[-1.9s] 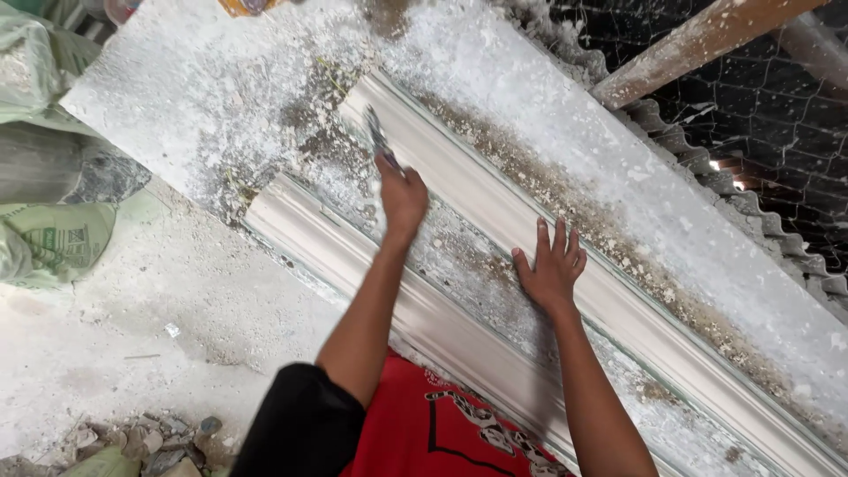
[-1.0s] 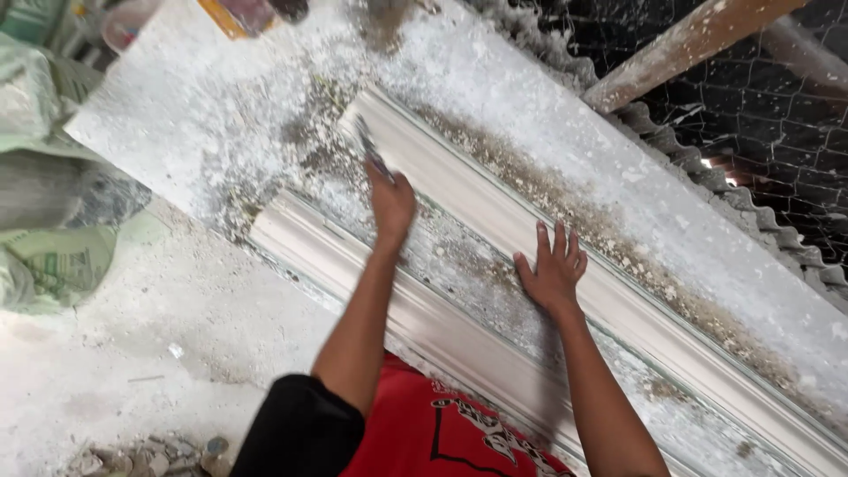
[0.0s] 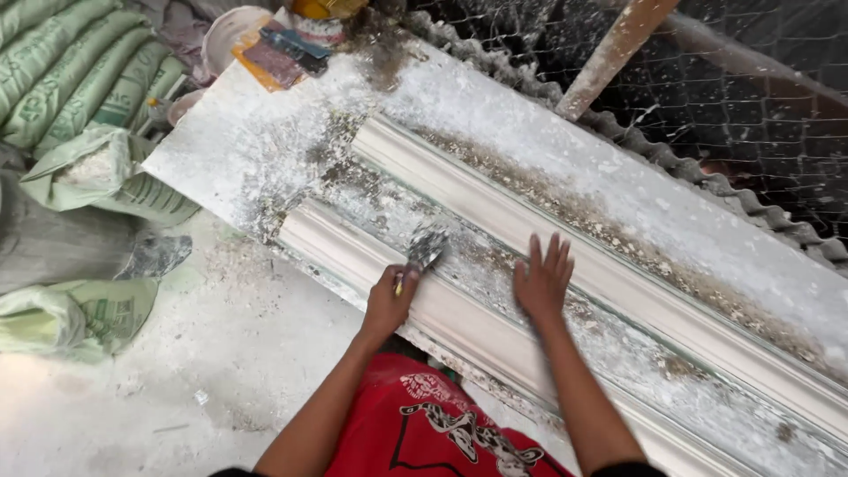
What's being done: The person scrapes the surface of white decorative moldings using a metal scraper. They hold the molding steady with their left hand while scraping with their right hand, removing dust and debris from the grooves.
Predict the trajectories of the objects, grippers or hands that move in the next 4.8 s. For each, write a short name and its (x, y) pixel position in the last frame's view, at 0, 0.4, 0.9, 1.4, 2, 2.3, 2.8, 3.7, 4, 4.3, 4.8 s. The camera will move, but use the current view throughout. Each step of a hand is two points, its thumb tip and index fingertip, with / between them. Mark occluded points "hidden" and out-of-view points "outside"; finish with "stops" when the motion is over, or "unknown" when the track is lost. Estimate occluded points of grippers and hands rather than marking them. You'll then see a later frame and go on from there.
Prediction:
plaster-stained metal scraper: (419, 257) (438, 265) (347, 160) (338, 128) (342, 131) (349, 131) (352, 135) (380, 154) stops
left hand: (415, 273)/(410, 271) (424, 278)/(423, 267) (325, 169)/(337, 165) (307, 128)/(323, 132) (310, 132)/(326, 135) (313, 132)/(329, 136) (318, 134)/(332, 140) (343, 152)/(361, 156) (338, 150)/(355, 153) (341, 149)/(356, 152) (346, 155)/(361, 156)
right hand: (515, 266)/(533, 239) (510, 339)/(523, 320) (464, 282)/(482, 273) (452, 271)/(476, 260) stops

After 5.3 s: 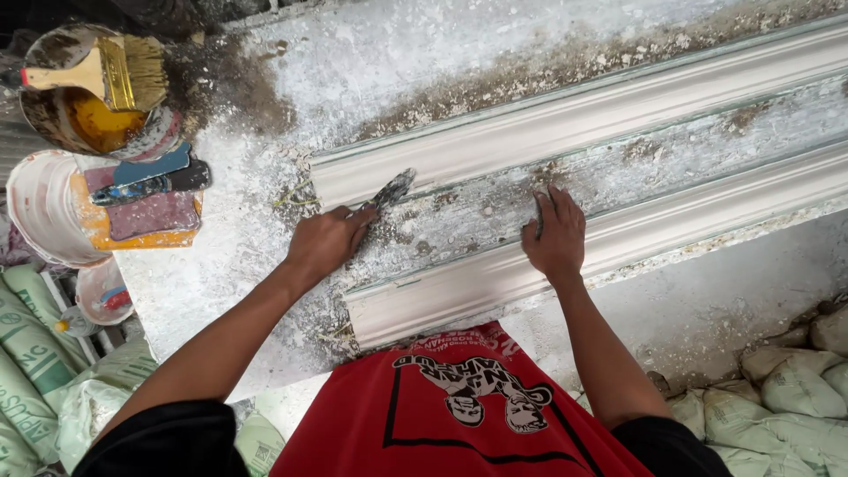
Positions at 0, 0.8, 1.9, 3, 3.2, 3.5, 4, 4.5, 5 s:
plaster-stained metal scraper: (388, 193) (400, 196) (470, 170) (478, 170) (506, 162) (513, 156) (535, 154) (547, 148) (568, 141)
left hand: (366, 229)/(374, 214) (382, 226)/(392, 211) (447, 207)/(456, 190) (463, 200)/(470, 186) (486, 194)/(492, 181) (485, 191)/(494, 178) (515, 182)/(520, 175) (524, 177)/(533, 166) (543, 173)/(552, 160)

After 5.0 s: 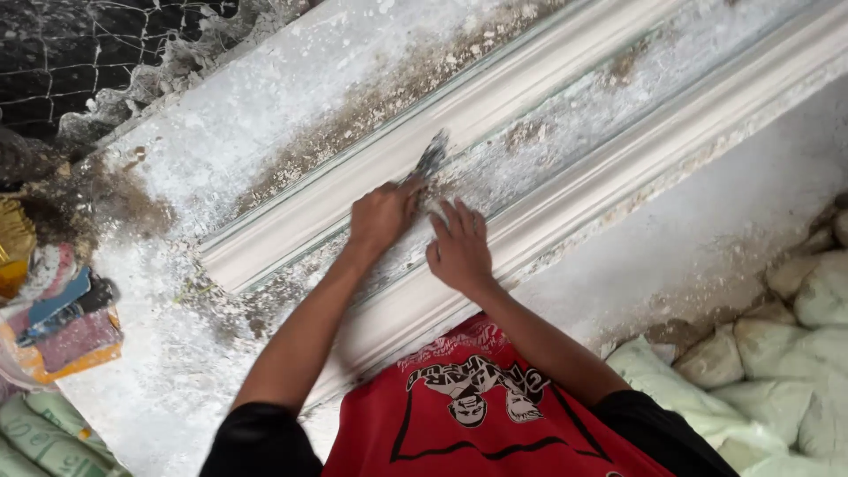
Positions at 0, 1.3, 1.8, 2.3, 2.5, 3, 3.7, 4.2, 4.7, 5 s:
plaster-stained metal scraper: (428, 160) (429, 167) (453, 151) (476, 133) (462, 143) (498, 118) (516, 110) (522, 105) (523, 105) (534, 99)
left hand: (413, 198)/(420, 181) (420, 201)/(427, 189) (440, 187)/(446, 174) (462, 174)/(467, 161) (456, 178)/(462, 162) (481, 164)/(484, 151) (499, 153)/(503, 137) (506, 149)/(510, 132) (517, 139)/(523, 124) (529, 132)/(532, 119)
right hand: (436, 243)/(435, 217) (608, 97)/(613, 66) (609, 98)/(614, 68) (610, 97)/(617, 66) stops

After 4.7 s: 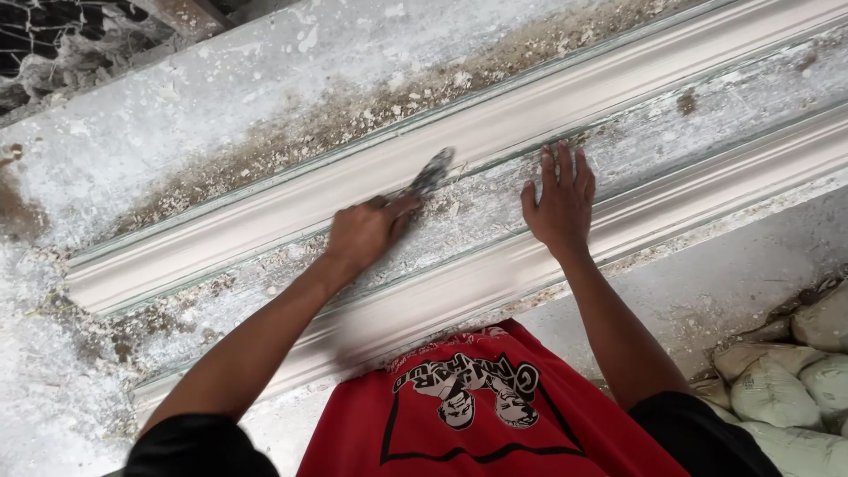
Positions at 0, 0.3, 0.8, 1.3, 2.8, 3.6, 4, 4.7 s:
plaster-stained metal scraper: (427, 179) (437, 176) (468, 162) (504, 147) (423, 267) (392, 242) (389, 241) (516, 154)
left hand: (413, 214)/(424, 198) (425, 211)/(433, 196) (450, 201)/(462, 186) (481, 189)/(490, 172) (412, 296)/(400, 278) (398, 282)/(380, 267) (400, 280)/(382, 269) (500, 189)/(486, 170)
right hand: (531, 183)/(547, 149) (531, 184)/(547, 150) (530, 183)/(547, 149) (530, 184)/(547, 148) (516, 292)/(515, 262) (713, 164)/(704, 169) (706, 120)/(725, 84) (696, 123)/(716, 83)

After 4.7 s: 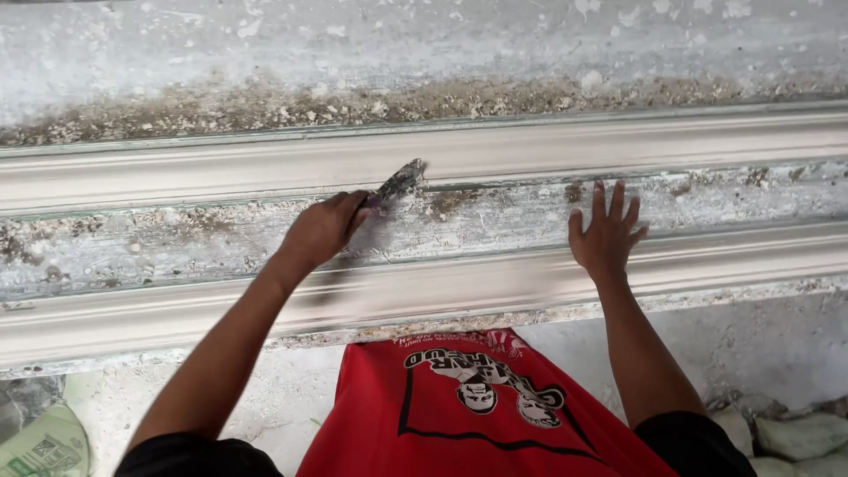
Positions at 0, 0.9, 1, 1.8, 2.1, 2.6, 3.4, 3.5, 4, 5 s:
plaster-stained metal scraper: (394, 186) (397, 178) (381, 176) (428, 176) (444, 171) (452, 173) (473, 172) (463, 171) (473, 170) (500, 168)
left hand: (367, 212)/(365, 191) (364, 207)/(377, 196) (353, 208)/(367, 196) (391, 206)/(408, 192) (416, 207)/(427, 192) (423, 205)/(435, 189) (446, 203)/(455, 191) (434, 203)/(444, 190) (443, 202)/(454, 189) (475, 194)/(488, 184)

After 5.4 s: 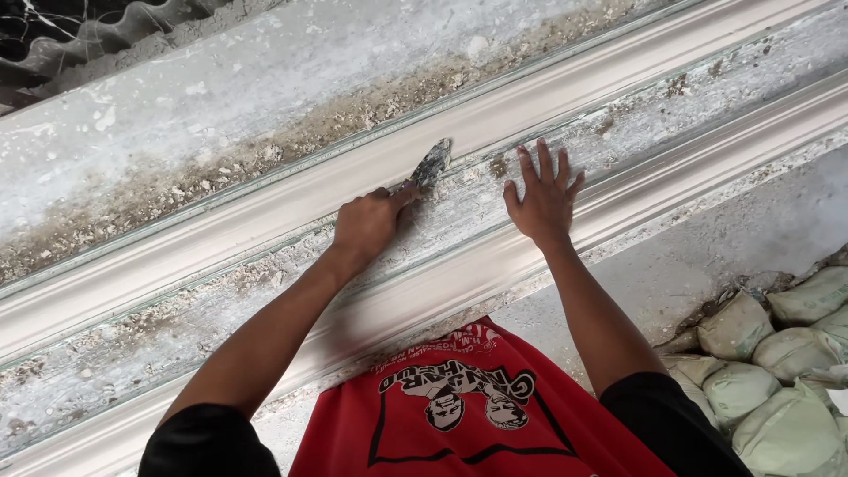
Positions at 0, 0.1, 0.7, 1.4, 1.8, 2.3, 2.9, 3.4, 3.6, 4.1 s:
plaster-stained metal scraper: (427, 170) (446, 160) (478, 147) (488, 143) (485, 143) (504, 138) (530, 130) (524, 129) (544, 121) (555, 120)
left hand: (412, 206)/(421, 190) (429, 198)/(440, 183) (457, 184)/(471, 167) (468, 179)/(479, 163) (466, 175)/(476, 162) (494, 173)/(499, 158) (511, 166)/(515, 151) (512, 166)/(515, 151) (525, 161)/(528, 145) (535, 158)/(540, 142)
right hand: (510, 184)/(521, 149) (509, 184)/(521, 149) (509, 184)/(521, 148) (508, 186)/(520, 150) (510, 181)/(523, 145) (636, 143)/(636, 120) (695, 97)/(710, 65) stops

